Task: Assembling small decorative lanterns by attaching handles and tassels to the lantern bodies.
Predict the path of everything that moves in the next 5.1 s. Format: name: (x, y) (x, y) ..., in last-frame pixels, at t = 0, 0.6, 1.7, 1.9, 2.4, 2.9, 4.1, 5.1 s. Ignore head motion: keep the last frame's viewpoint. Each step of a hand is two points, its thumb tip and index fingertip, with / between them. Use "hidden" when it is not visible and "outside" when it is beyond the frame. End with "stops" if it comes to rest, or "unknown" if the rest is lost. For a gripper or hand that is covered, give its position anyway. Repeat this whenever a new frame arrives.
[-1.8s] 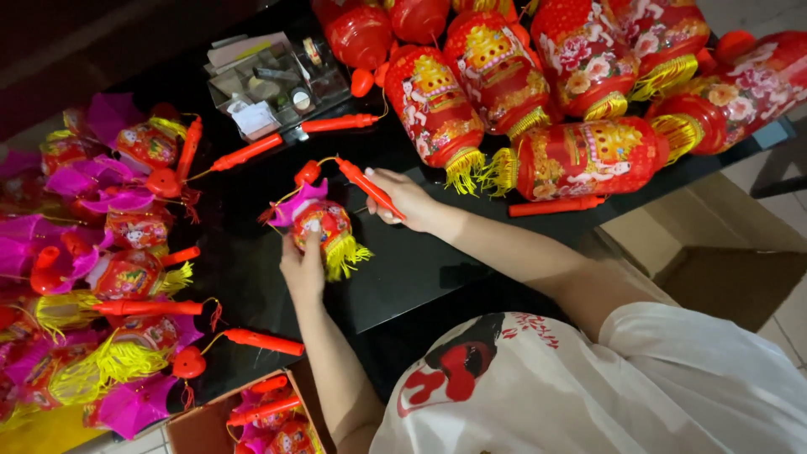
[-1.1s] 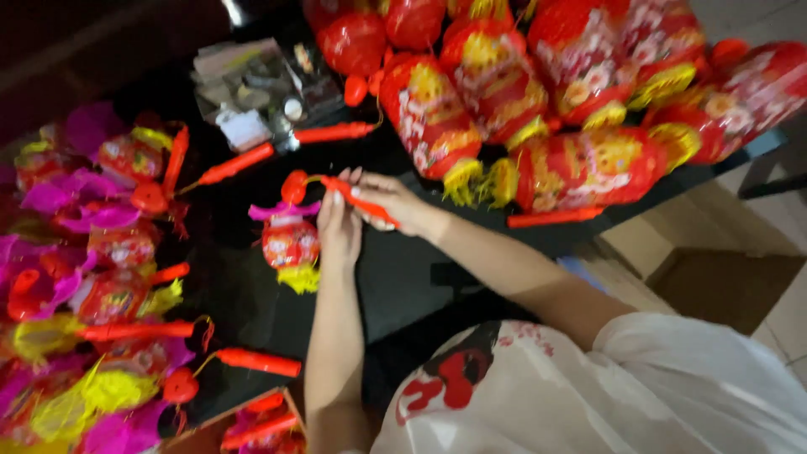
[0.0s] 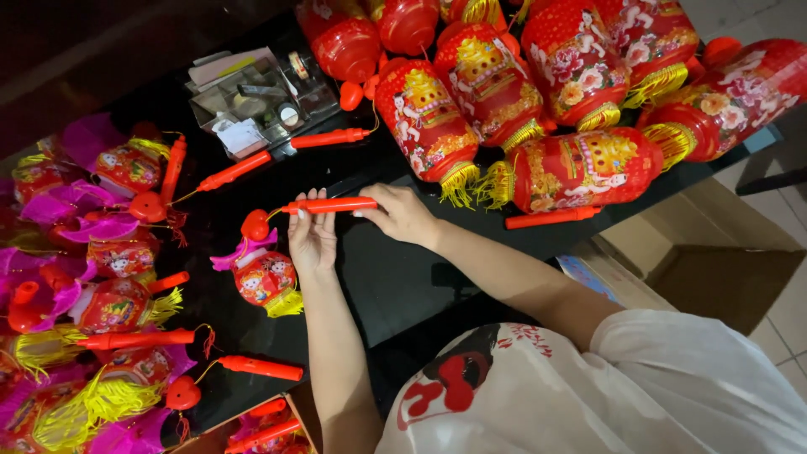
left hand: (304, 210)/(302, 195) (302, 212)/(303, 196) (294, 208)/(297, 196) (281, 206)/(290, 197) (289, 205)/(304, 194) (295, 198)/(308, 192) (284, 204)/(295, 187) (293, 206)/(294, 187)
right hand: (358, 207)/(358, 200) (358, 213)/(355, 209) (358, 210)/(356, 200) (343, 232)/(344, 230) (295, 229)/(304, 218) (316, 230)/(309, 203) (339, 229)/(332, 223) (350, 222)/(354, 201)

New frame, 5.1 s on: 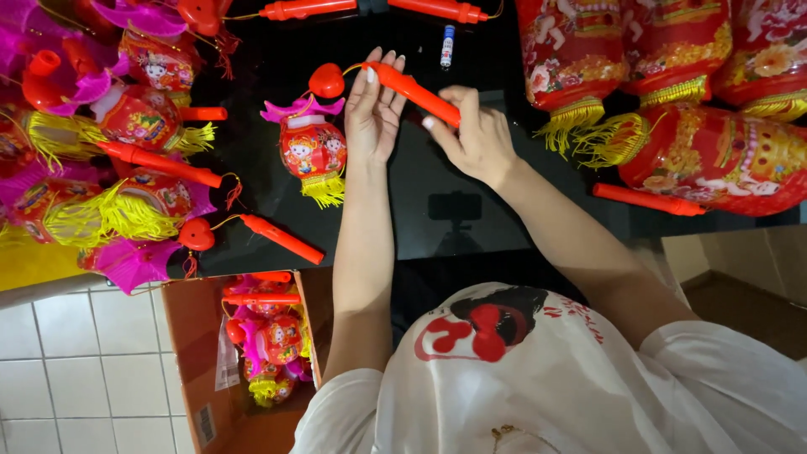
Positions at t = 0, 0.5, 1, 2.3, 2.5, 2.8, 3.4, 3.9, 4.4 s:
right hand: (434, 120)/(447, 97) (433, 120)/(451, 115) (442, 117)/(445, 100) (448, 122)/(450, 108) (445, 111)/(433, 133) (440, 130)/(443, 121) (430, 126)/(438, 105) stops

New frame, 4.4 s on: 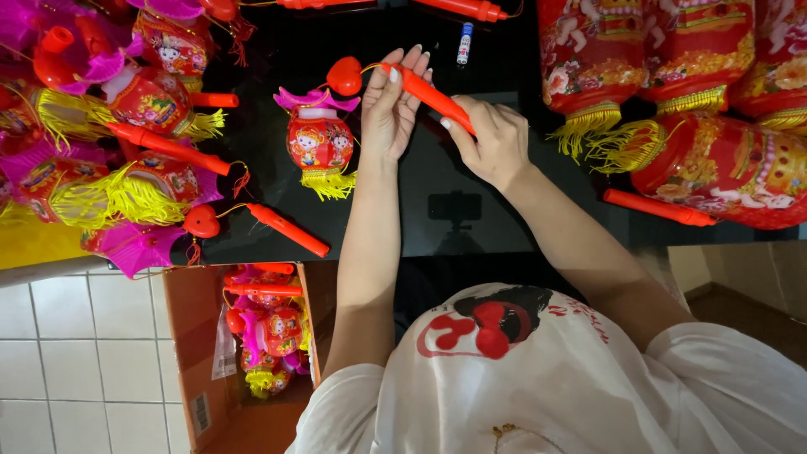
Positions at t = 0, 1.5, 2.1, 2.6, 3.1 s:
small red lantern with pink roof and handle: (319, 143) (320, 144) (300, 172) (429, 272) (244, 354)
left hand: (396, 72)/(402, 51) (400, 79)/(402, 60) (416, 137)/(413, 110) (400, 389)/(328, 320) (260, 364)/(232, 368)
right hand: (449, 117)/(456, 100) (453, 106)/(447, 114) (452, 143)/(446, 114) (476, 183)/(434, 156) (242, 299)/(243, 295)

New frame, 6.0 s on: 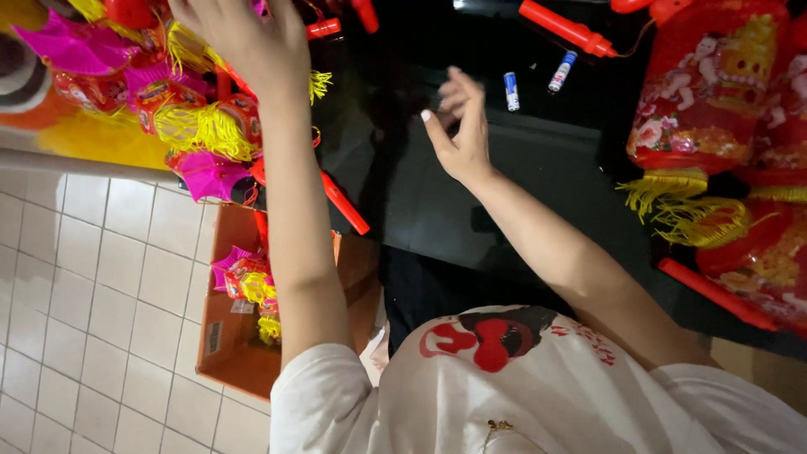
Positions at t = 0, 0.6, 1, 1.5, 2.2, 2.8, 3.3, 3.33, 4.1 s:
small red lantern with pink roof and handle: hidden (440, 136) (487, 139) (455, 91) (482, 82) (489, 74) (496, 70) (495, 71) (491, 82)
right hand: (427, 113)/(450, 74) (458, 160)/(489, 111) (572, 58)/(537, 50) (548, 72)/(536, 30) (486, 102)/(525, 45) (490, 88)/(548, 20) (483, 94)/(540, 21) (483, 94)/(541, 21) (491, 100)/(551, 22)

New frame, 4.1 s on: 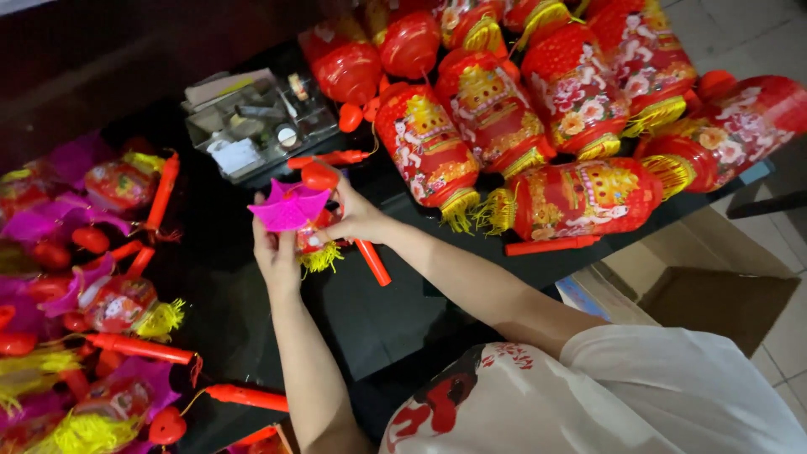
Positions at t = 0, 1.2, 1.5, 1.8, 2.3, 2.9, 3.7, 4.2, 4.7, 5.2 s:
small red lantern with pink roof and handle: (303, 227) (316, 253) (312, 216) (296, 225) (301, 230) (307, 258) (291, 250) (278, 265) (281, 280) (285, 260)
left hand: (292, 217)/(265, 195) (270, 237)/(264, 219) (274, 225)/(271, 216) (297, 244)/(265, 207) (318, 242)/(285, 220) (300, 266)/(284, 235) (258, 264)/(275, 231) (239, 280)/(261, 235) (245, 283)/(267, 241) (258, 280)/(277, 245)
right hand: (312, 238)/(314, 167) (337, 252)/(290, 186) (330, 227)/(324, 157) (310, 244)/(311, 151) (324, 236)/(337, 179) (341, 238)/(339, 231) (332, 239)/(332, 226) (304, 248)/(308, 241) (308, 248)/(306, 244) (321, 230)/(308, 201)

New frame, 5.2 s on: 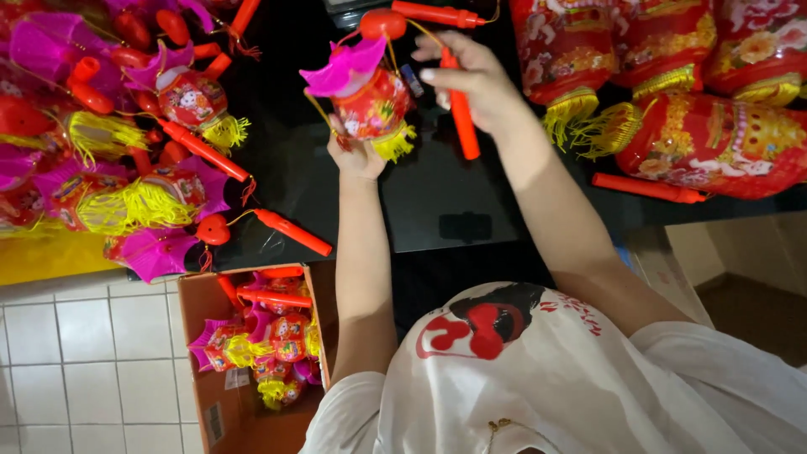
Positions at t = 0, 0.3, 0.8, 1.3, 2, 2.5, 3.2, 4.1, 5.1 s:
small red lantern with pink roof and handle: (371, 103) (380, 87) (413, 86) (424, 87) (429, 79) (418, 94) (426, 86) (425, 77) (446, 55)
left hand: (334, 119)/(362, 88) (352, 104)/(380, 78) (386, 97)/(392, 91) (383, 148)/(407, 137) (381, 114)/(393, 119) (414, 138)/(417, 110) (404, 151)/(425, 141) (401, 134)/(421, 124) (381, 111)/(398, 116)
right hand: (425, 75)/(420, 38) (478, 37)/(444, 36) (431, 101)/(420, 63) (446, 94)/(435, 66) (451, 86)/(445, 36) (442, 99)/(428, 37) (454, 91)/(438, 42) (451, 78)/(429, 35) (482, 57)/(456, 15)

